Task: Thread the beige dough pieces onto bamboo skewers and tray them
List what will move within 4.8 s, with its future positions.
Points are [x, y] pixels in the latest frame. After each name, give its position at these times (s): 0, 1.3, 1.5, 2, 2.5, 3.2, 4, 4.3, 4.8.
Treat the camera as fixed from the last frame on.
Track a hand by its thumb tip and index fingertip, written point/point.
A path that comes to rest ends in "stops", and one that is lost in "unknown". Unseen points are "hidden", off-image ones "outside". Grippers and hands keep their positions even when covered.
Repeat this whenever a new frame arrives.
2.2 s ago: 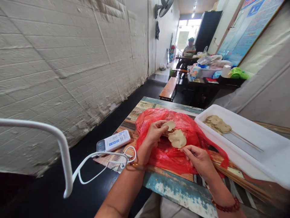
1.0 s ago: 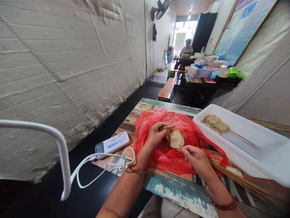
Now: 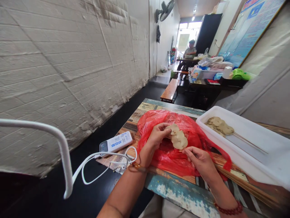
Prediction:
bamboo skewer with beige dough pieces: [179, 141] [179, 141] [178, 141] [178, 140] [178, 140] [179, 138] [176, 136] stops
left hand: [172, 130]/[172, 128] [173, 130]/[172, 130] [173, 130]/[172, 130] [174, 129]/[174, 128] [175, 131]/[173, 131] [179, 134]/[180, 128] [174, 129]/[175, 128] stops

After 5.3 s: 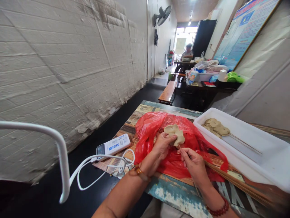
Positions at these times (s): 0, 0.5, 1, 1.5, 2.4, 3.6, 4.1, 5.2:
left hand: [178, 136]/[177, 132] [175, 133]/[176, 131] [170, 130]/[173, 130] [173, 133]/[175, 132] [181, 139]/[179, 132] [172, 132]/[173, 133] [175, 135]/[176, 132] [173, 131]/[172, 135]

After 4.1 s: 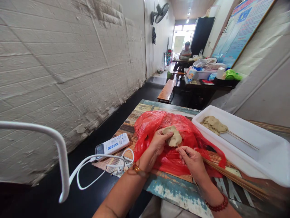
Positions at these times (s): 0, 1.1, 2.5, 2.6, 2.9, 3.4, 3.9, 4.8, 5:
bamboo skewer with beige dough pieces: [174, 138] [174, 138] [175, 138] [174, 138] [174, 138] [178, 136] [176, 136] [196, 131] [196, 130]
left hand: [174, 133]/[174, 131] [171, 129]/[171, 133] [171, 130]/[171, 129] [170, 129]/[170, 130] [171, 130]/[171, 131] [174, 131]/[176, 130] [177, 135]/[177, 129] [170, 130]/[171, 133] [166, 131]/[169, 131]
right hand: [179, 149]/[176, 152] [179, 151]/[177, 154] [180, 149]/[178, 154] [179, 150]/[177, 154] [179, 150]/[178, 156] [183, 147]/[179, 150] [181, 147]/[179, 151] [198, 142]/[195, 143] [199, 142]/[196, 144]

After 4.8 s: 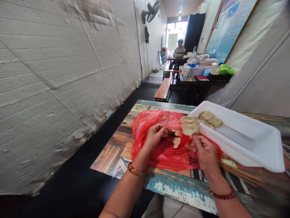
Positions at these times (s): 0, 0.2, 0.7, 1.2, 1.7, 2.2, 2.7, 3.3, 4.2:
bamboo skewer with beige dough pieces: [191, 127] [191, 126] [186, 128] [185, 128] [184, 129] [171, 138] stops
flat beige dough piece: hidden hidden [166, 129] [167, 128] [165, 127] [159, 123] [158, 123] [158, 123] [161, 123]
left hand: [166, 128]/[167, 131] [163, 129]/[166, 129] [165, 130]/[165, 131] [163, 128]/[164, 130] [163, 126]/[162, 125] [159, 124]/[156, 123] [158, 124]/[157, 122] [159, 124]/[156, 122] [160, 126]/[159, 124]
right hand: [193, 137]/[191, 139] [194, 137]/[191, 140] [190, 138]/[187, 140] [189, 139]/[187, 141] [188, 140]/[186, 143] [177, 148]/[177, 154] [176, 149]/[175, 155] stops

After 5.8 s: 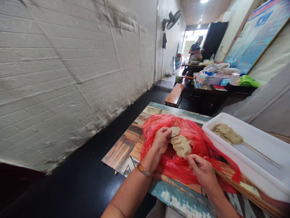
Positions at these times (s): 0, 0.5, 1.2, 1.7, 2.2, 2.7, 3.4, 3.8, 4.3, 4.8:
bamboo skewer with beige dough pieces: [181, 146] [181, 145] [181, 144] [182, 144] [182, 142] [182, 143] [183, 135] [184, 134] [181, 136] [180, 136]
flat beige dough piece: [174, 131] [176, 133] [176, 132] [178, 132] [180, 132] [179, 133] [180, 127] [180, 126] [177, 128] [176, 128]
left hand: [173, 130]/[170, 131] [175, 132]/[171, 133] [175, 132]/[172, 130] [176, 133]/[173, 132] [173, 129]/[177, 129] [181, 135]/[181, 133] [173, 128]/[180, 130] [182, 137]/[182, 133] stops
right hand: [187, 157]/[186, 163] [188, 157]/[187, 164] [187, 156]/[186, 163] [187, 156]/[186, 163] [189, 155]/[187, 161] [187, 155]/[186, 161] [191, 153]/[188, 155] [191, 153]/[187, 154] [188, 154]/[186, 156] [187, 154]/[184, 156]

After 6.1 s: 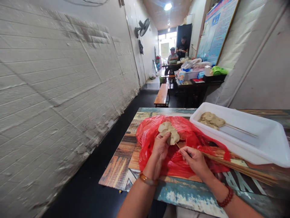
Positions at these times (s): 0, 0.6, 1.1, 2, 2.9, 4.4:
bamboo skewer with beige dough pieces: [170, 134] [171, 134] [171, 135] [168, 138] [174, 128] [213, 117]
left hand: [171, 133]/[170, 130] [172, 134]/[172, 132] [167, 131]/[169, 130] [164, 130]/[165, 130] [175, 132]/[173, 128] [170, 129]/[172, 128]
right hand: [181, 150]/[180, 155] [181, 150]/[180, 155] [181, 151]/[181, 157] [180, 153]/[181, 160] [185, 142]/[182, 145] [232, 116]/[228, 118]

